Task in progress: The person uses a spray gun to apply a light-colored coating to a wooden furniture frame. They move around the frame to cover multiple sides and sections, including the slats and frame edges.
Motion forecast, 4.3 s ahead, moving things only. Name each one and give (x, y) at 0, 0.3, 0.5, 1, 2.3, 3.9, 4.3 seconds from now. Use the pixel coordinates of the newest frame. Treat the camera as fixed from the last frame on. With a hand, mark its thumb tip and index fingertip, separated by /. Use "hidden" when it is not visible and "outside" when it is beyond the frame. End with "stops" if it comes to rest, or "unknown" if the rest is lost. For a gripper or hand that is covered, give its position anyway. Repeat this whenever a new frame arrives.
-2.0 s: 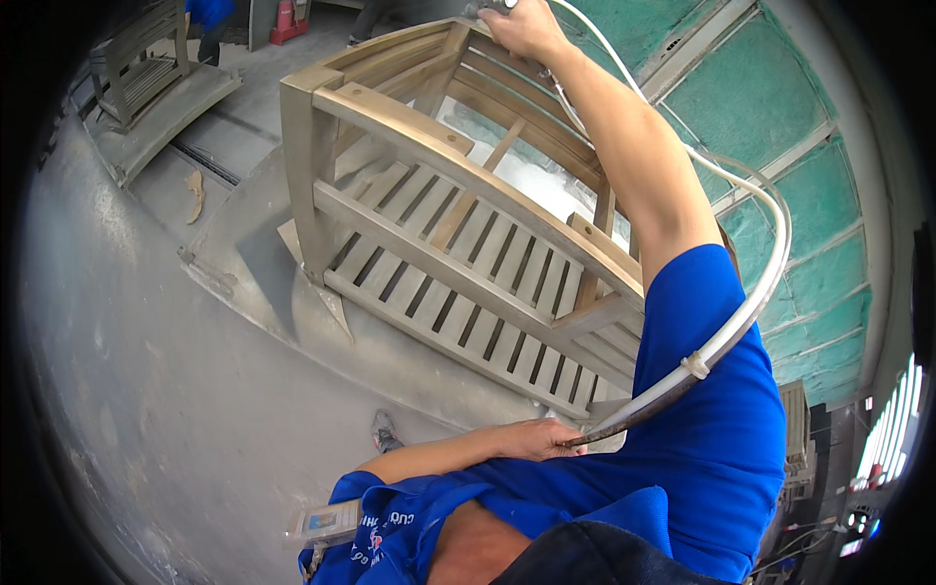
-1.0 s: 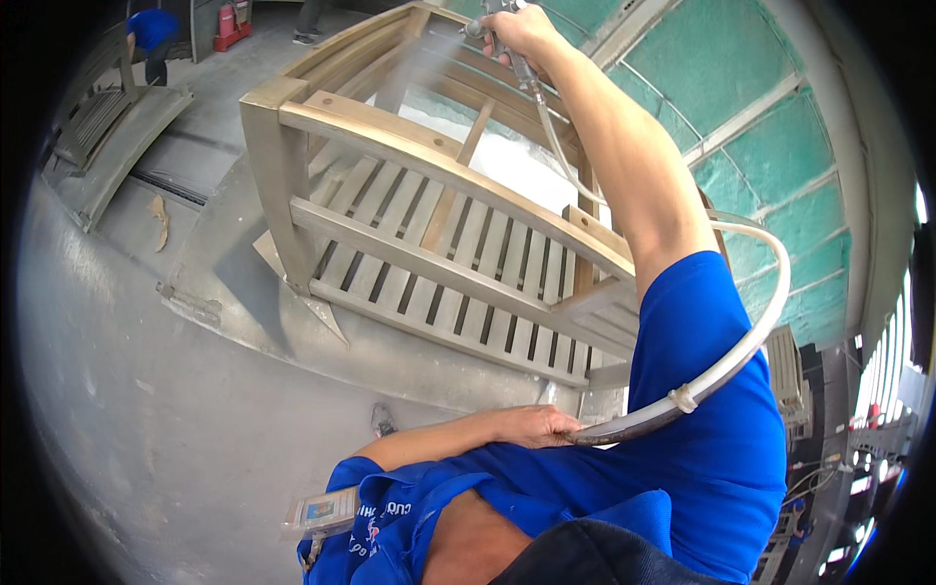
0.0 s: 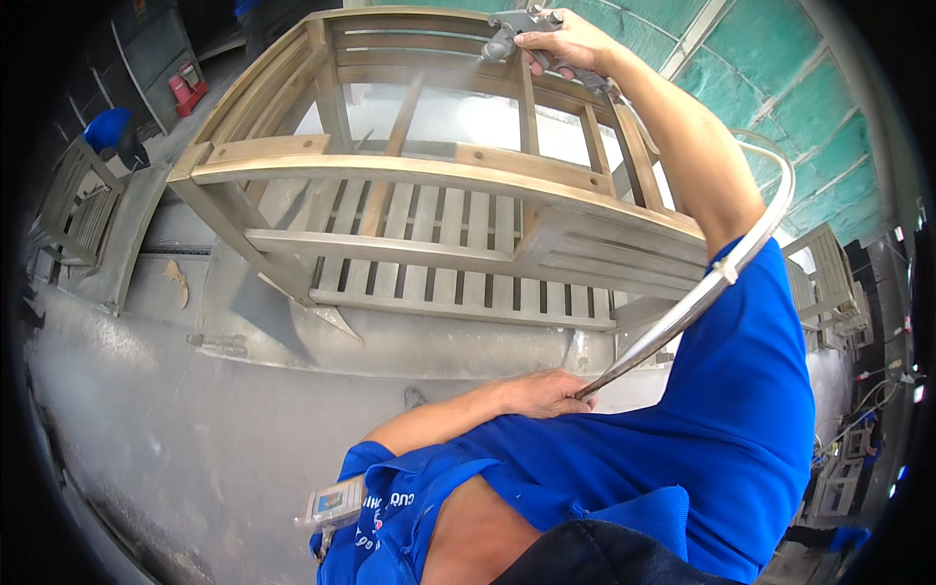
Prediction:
gray metal spray gun: (532, 32) (553, 62) (538, 23) (699, 72) (406, 1) (860, 338) (821, 428)
white twin spray hose: (727, 271) (747, 272) (732, 254) (782, 330) (674, 197) outside (698, 583)
left hand: (588, 413)/(588, 407) (633, 401)/(631, 397) (641, 393)/(639, 389) (641, 410)/(640, 399) (615, 356)/(606, 349) (613, 525)/(620, 517) (589, 524)/(595, 517)
right hand: (514, 38)/(524, 49) (536, 76)/(543, 82) (543, 39)/(531, 30) (693, 77)/(687, 81) (402, 6)/(393, 4) (853, 330)/(845, 330) (809, 433)/(817, 406)

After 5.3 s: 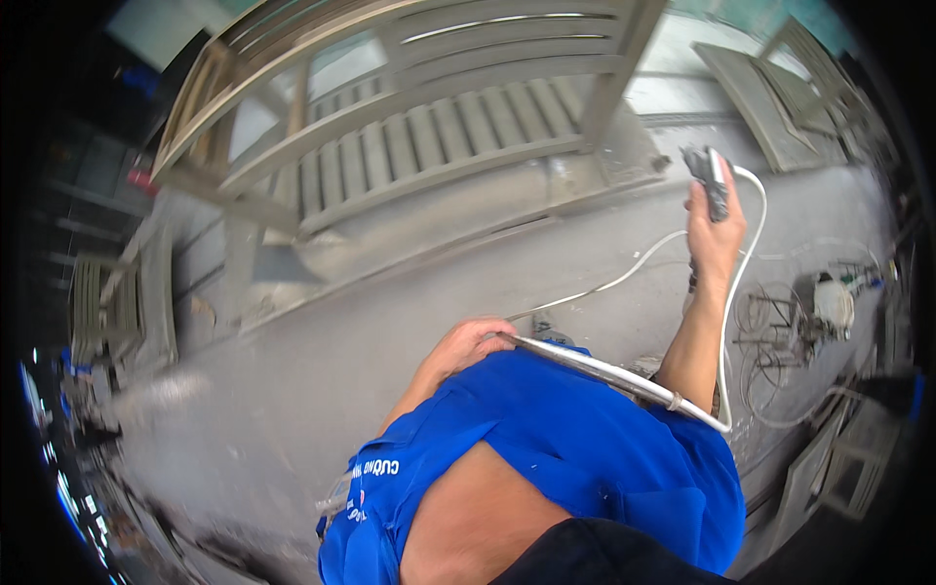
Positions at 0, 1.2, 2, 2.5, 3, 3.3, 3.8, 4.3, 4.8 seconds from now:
gray metal spray gun: (711, 178) (408, 101) (323, 157) (360, 179) (257, 164) (313, 186) (363, 219) (259, 234) (364, 242)
white twin spray hose: (674, 401) (522, 455) (507, 450) (500, 475) (384, 332) (439, 362) (478, 318) (400, 314) (427, 387)
left hand: (511, 346)/(514, 334) (393, 405)/(400, 399) (388, 401)/(395, 398) (385, 397)/(393, 389) (340, 411)/(344, 407) (340, 411)/(345, 407) (360, 402)/(365, 402) (339, 408)/(342, 406) (331, 421)/(335, 413)
right hand: (696, 183)/(716, 155) (394, 117)/(401, 69) (306, 176)/(318, 120) (352, 197)/(349, 146) (246, 167)/(251, 167) (300, 191)/(306, 189) (351, 222)/(355, 216) (250, 245)/(256, 221) (352, 244)/(357, 239)

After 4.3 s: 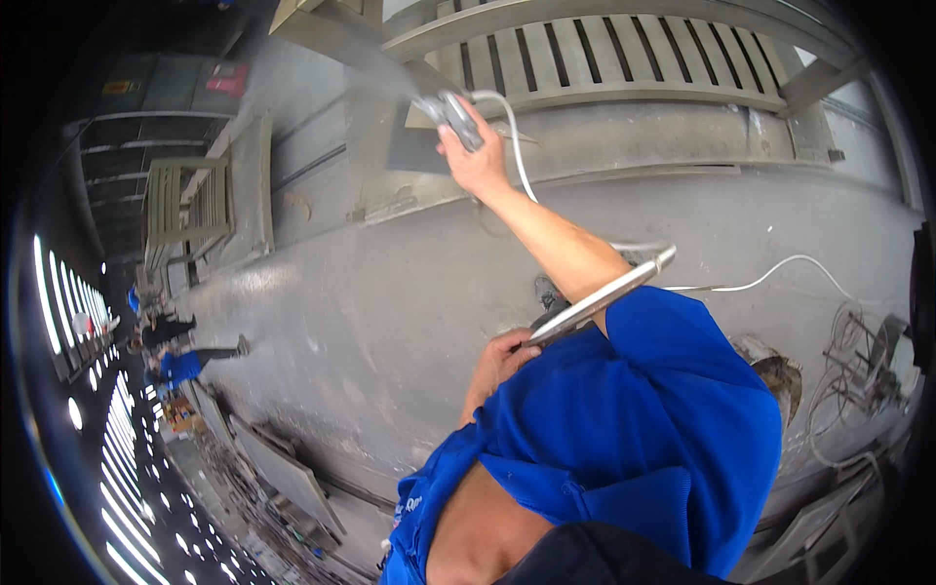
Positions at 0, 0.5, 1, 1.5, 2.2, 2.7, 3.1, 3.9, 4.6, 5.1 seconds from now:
gray metal spray gun: (456, 118) (587, 153) (616, 168) (788, 174) (789, 140) (699, 94) (502, 7) (772, 57) outside outside
white twin spray hose: (657, 263) (655, 346) (740, 326) (792, 341) (785, 336) (754, 275) (617, 107) (749, 142) (809, 139) (707, 63)
left hand: (539, 350)/(542, 347) (514, 359)/(519, 349) (600, 318)/(603, 309) (682, 281)/(681, 280) (649, 251)/(660, 242) (612, 237)/(617, 227) (555, 255)/(553, 250) (601, 247)/(615, 240) (672, 221)/(671, 223) (632, 235)/(633, 235)
right hand: (442, 132)/(450, 101) (573, 153)/(574, 147) (612, 177)/(609, 147) (781, 173)/(792, 158) (773, 165)/(780, 126) (686, 93)/(694, 81) (514, 11)/(504, 12) (772, 42)/(768, 36) outside outside

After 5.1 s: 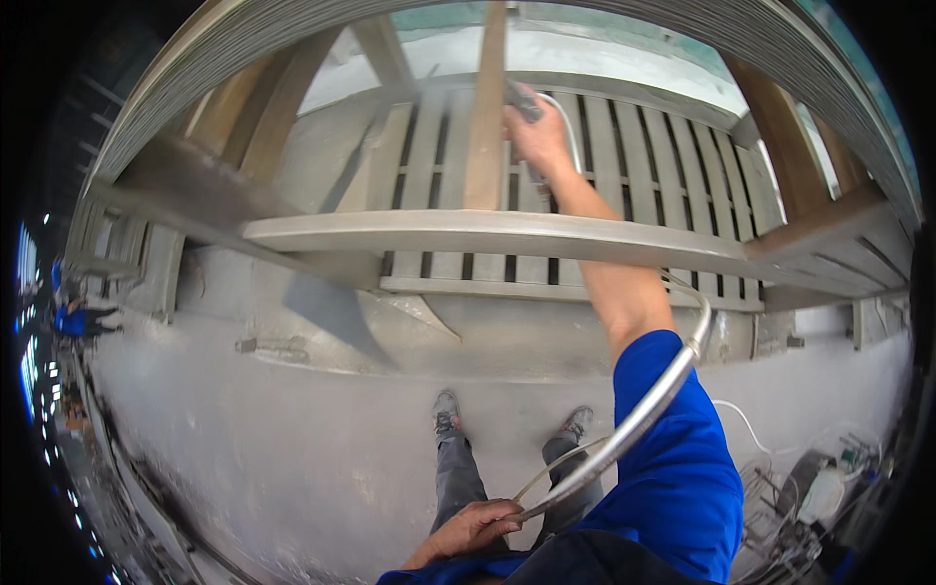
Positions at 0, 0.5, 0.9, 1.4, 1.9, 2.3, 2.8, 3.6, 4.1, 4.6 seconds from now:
gray metal spray gun: (522, 104) (772, 195) (533, 151) (520, 209) (505, 272) (769, 296) (562, 311) (779, 412) (418, 477) (449, 569)
white twin spray hose: (690, 351) (761, 443) (706, 378) (761, 495) (667, 440) (738, 580) outside outside outside outside
left hand: (518, 527)/(520, 520) (515, 533)/(524, 523) (516, 538)/(524, 529) (508, 544)/(517, 533) (475, 561)/(482, 548) (477, 574)/(487, 560) outside/(463, 581) outside (300, 540)/(313, 537) (270, 527)/(280, 523)
right hand: (503, 111)/(512, 88) (761, 188)/(775, 180) (514, 159)/(518, 137) (772, 265)/(775, 270) (489, 228)/(487, 229) (763, 300)/(777, 283) (545, 315)/(560, 299) (770, 412)/(791, 394) (398, 480)/(425, 452) (440, 567)/(454, 547)

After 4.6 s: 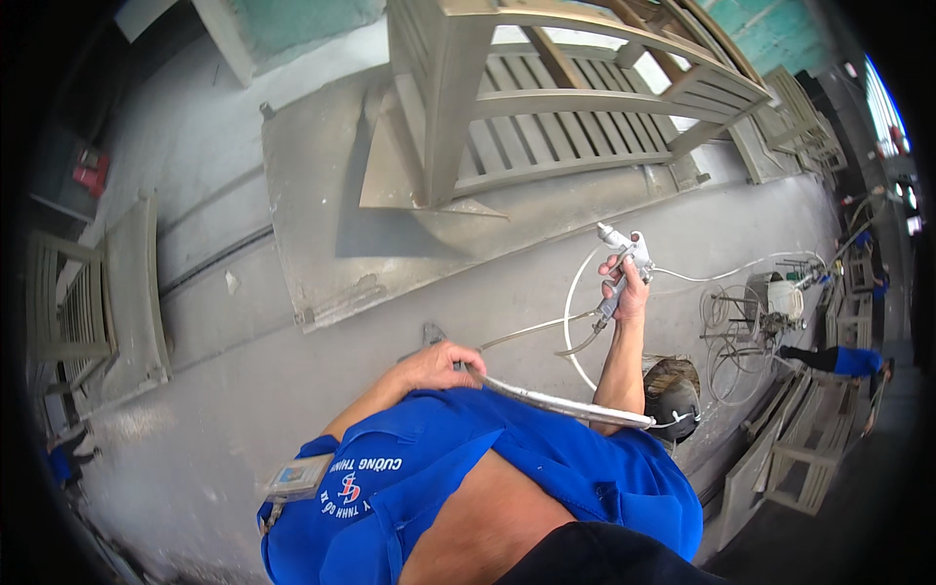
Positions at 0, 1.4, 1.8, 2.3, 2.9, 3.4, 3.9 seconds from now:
gray metal spray gun: (627, 257) (530, 345) (641, 413) outside (387, 508) (390, 457) (469, 418)
white twin spray hose: (622, 418) (526, 498) (507, 514) outside outside (376, 541) (469, 501)
slatted wooden furniture frame: (570, 91) (570, 91) (547, 81) (545, 137) (506, 167) (549, 198) (587, 168)
gray rectangular turntable platform: (483, 168) (483, 168) (456, 158) (488, 230) (491, 243) (522, 272) (538, 263)
left hand: (473, 387)/(480, 376) (445, 459)/(450, 453) (463, 436)/(465, 429) (405, 506)/(413, 512) (490, 393)/(495, 386) (446, 369)/(456, 359) (392, 268)/(399, 267)
right hand: (625, 252)/(620, 245) (519, 347)/(529, 333) (628, 412)/(652, 398) outside (373, 513)/(396, 501) (377, 474)/(404, 446) (453, 429)/(479, 405)

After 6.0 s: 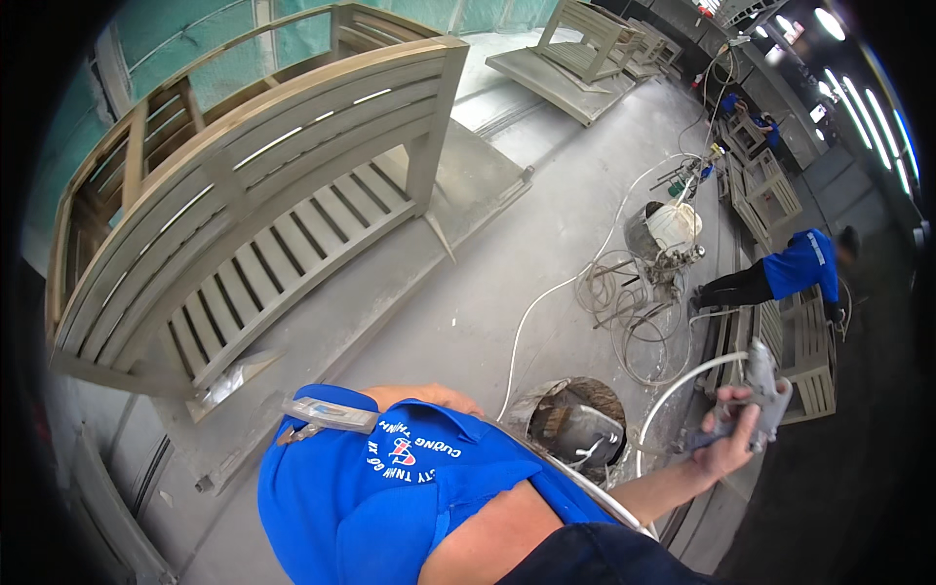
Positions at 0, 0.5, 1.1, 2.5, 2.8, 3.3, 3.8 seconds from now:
gray metal spray gun: (758, 395) (723, 214) (527, 15) outside (468, 5) (430, 53) (429, 78)
white twin spray hose: (622, 512) (676, 278) (636, 105) (598, 52) (584, 59) (560, 82) (558, 95)
left hand: (455, 422)/(471, 422) (570, 205)/(569, 198) (551, 150)/(548, 145) (602, 118)/(599, 121) (601, 116)/(599, 121) (607, 126)/(607, 131) (602, 133)/(601, 136)
right hand: (747, 411)/(768, 388) (720, 214)/(713, 212) (524, 17)/(515, 8) outside (471, 9)/(460, 8) (426, 50)/(423, 54) (429, 77)/(420, 76)

